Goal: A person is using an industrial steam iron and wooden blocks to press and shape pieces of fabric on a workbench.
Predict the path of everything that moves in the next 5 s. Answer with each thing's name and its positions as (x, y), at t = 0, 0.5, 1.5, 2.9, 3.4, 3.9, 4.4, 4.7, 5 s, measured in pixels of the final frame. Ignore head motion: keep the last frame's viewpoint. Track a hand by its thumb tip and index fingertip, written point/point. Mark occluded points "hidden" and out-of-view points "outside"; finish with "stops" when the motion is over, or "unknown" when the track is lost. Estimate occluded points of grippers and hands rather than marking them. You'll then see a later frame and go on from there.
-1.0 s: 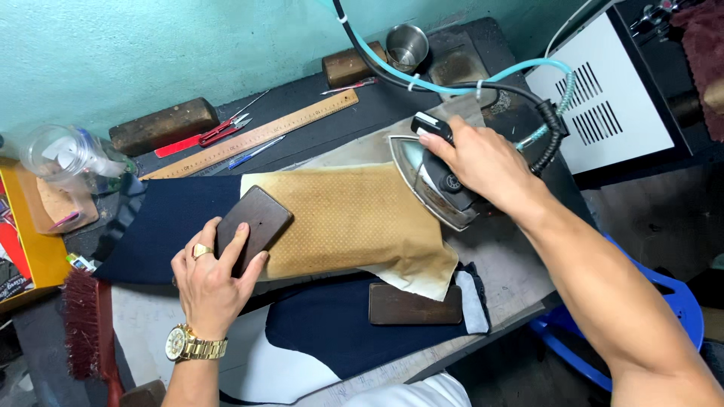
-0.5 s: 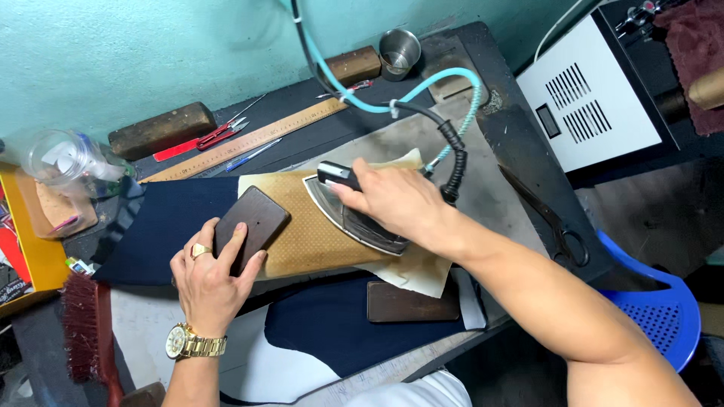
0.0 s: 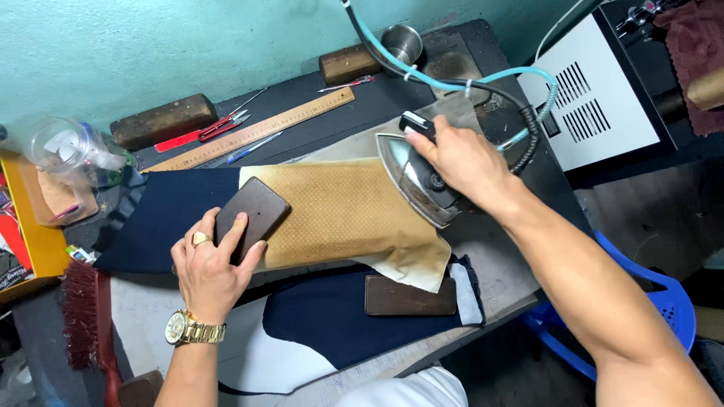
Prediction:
steam iron: (428, 179) (344, 229) (361, 226) (386, 196) (396, 196) (397, 194) (397, 195) (399, 192) (414, 186)
dark wooden pressing block: (251, 218) (248, 219) (255, 209) (257, 209) (259, 208) (260, 207) (260, 210) (278, 204) (341, 191)
left hand: (260, 242)/(244, 220) (257, 243)/(243, 220) (264, 237)/(254, 210) (266, 239)/(257, 208) (267, 240)/(258, 209) (268, 240)/(257, 208) (268, 241)/(255, 205) (292, 235)/(271, 202) (359, 214)/(332, 184)
right hand: (409, 141)/(434, 145) (335, 252)/(350, 220) (341, 174)/(359, 197) (381, 136)/(400, 158) (394, 136)/(416, 155) (396, 135)/(419, 152) (396, 134)/(419, 152) (395, 132)/(418, 144) (408, 129)/(435, 127)

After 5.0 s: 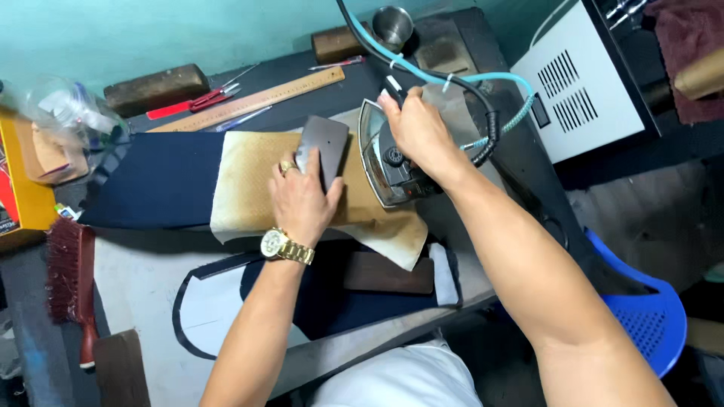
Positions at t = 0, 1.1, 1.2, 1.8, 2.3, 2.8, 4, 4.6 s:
steam iron: (394, 155) (443, 145) (440, 143) (437, 137) stops
dark wooden pressing block: (321, 155) (357, 147) (362, 143) (360, 168) stops
dark wooden pressing block: (388, 274) (388, 274) (388, 274) (393, 274) (367, 290) (306, 161) (295, 127) (295, 127)
scorched tan pressing cloth: (328, 194) (328, 194) (328, 194) (328, 194) (328, 194) (328, 194) (300, 139) (304, 143)
navy fabric sleeve piece: (158, 181) (158, 181) (158, 181) (158, 181) (158, 181) (158, 181) (144, 164) (144, 163)
left hand: (338, 178)/(312, 147) (379, 168)/(354, 143) (383, 165)/(359, 138) (409, 279)/(409, 254) (359, 315)/(360, 285) (321, 181)/(302, 162) (162, 213)/(165, 213) (207, 309)/(193, 298)
right hand: (385, 92)/(416, 96) (431, 107)/(443, 118) (430, 105)/(442, 115) (431, 93)/(442, 96) (442, 163)/(443, 139) (448, 160)/(445, 141) (398, 152)/(404, 139) (380, 270)/(381, 255)

